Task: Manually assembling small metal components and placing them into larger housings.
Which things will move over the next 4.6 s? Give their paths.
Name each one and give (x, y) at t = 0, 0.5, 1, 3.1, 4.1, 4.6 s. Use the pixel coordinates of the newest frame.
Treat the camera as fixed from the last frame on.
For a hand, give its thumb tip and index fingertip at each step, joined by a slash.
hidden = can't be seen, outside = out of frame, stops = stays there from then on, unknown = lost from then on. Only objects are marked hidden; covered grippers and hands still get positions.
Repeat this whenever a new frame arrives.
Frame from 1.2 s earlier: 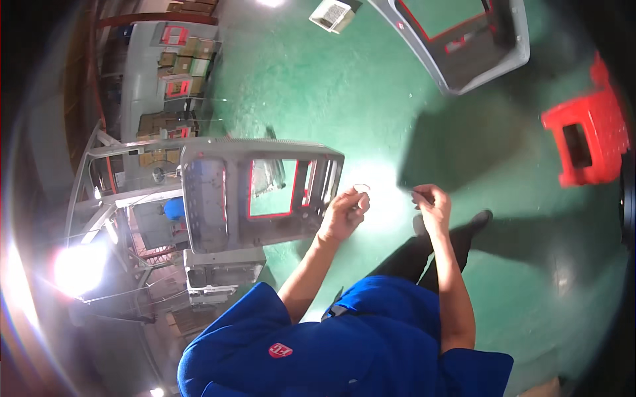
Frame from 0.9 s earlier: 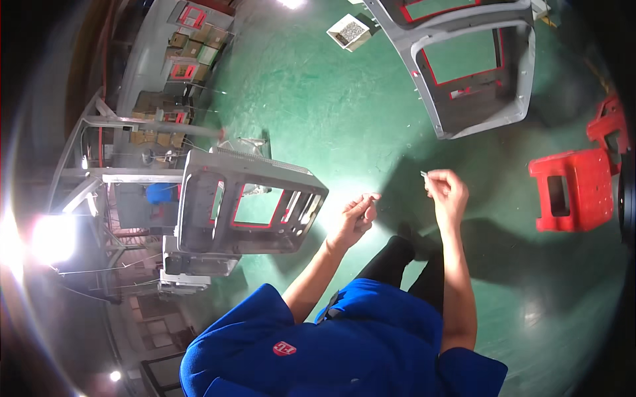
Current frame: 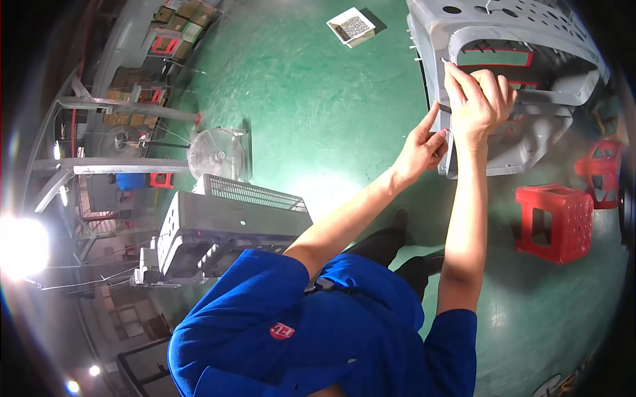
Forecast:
large grey housing with red-edged openings: (507, 79) (490, 94) (451, 98) (458, 60) stops
small metal component: (444, 63) (472, 104) (467, 118) hidden hidden hidden
handful of small metal components: (435, 151) (426, 163) (416, 173) hidden hidden hidden
left hand: (444, 133)/(435, 104) (437, 142)/(431, 112) (433, 154)/(426, 125) (483, 109)/(473, 93) (470, 91)/(452, 65) (466, 84)/(450, 63)
right hand: (450, 74)/(450, 71) (467, 112)/(479, 104) (461, 122)/(469, 123) (473, 70)/(479, 65) (499, 51)/(503, 50) (490, 47)/(497, 47)

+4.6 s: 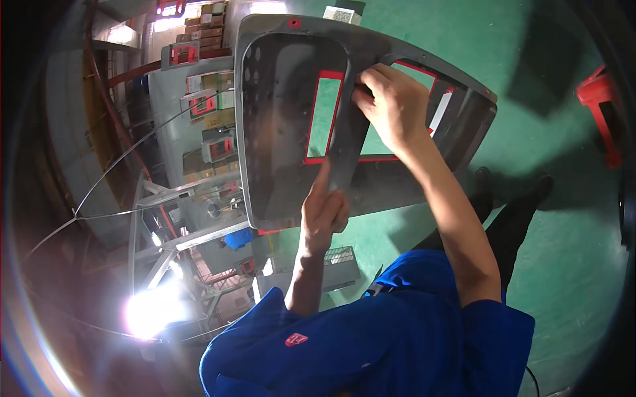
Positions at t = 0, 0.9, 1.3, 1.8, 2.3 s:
large grey housing with red-edged openings: (353, 121) (359, 112) (355, 114) (347, 131) (329, 137)
left hand: (337, 193)/(328, 161) (323, 123)/(330, 109) (322, 122)/(339, 116) (316, 127)/(332, 115) (317, 132)/(328, 116)
right hand: (361, 91)/(366, 86) (427, 51)/(423, 51) (417, 60)/(416, 54) (403, 59)/(404, 53) (347, 104)/(345, 97)

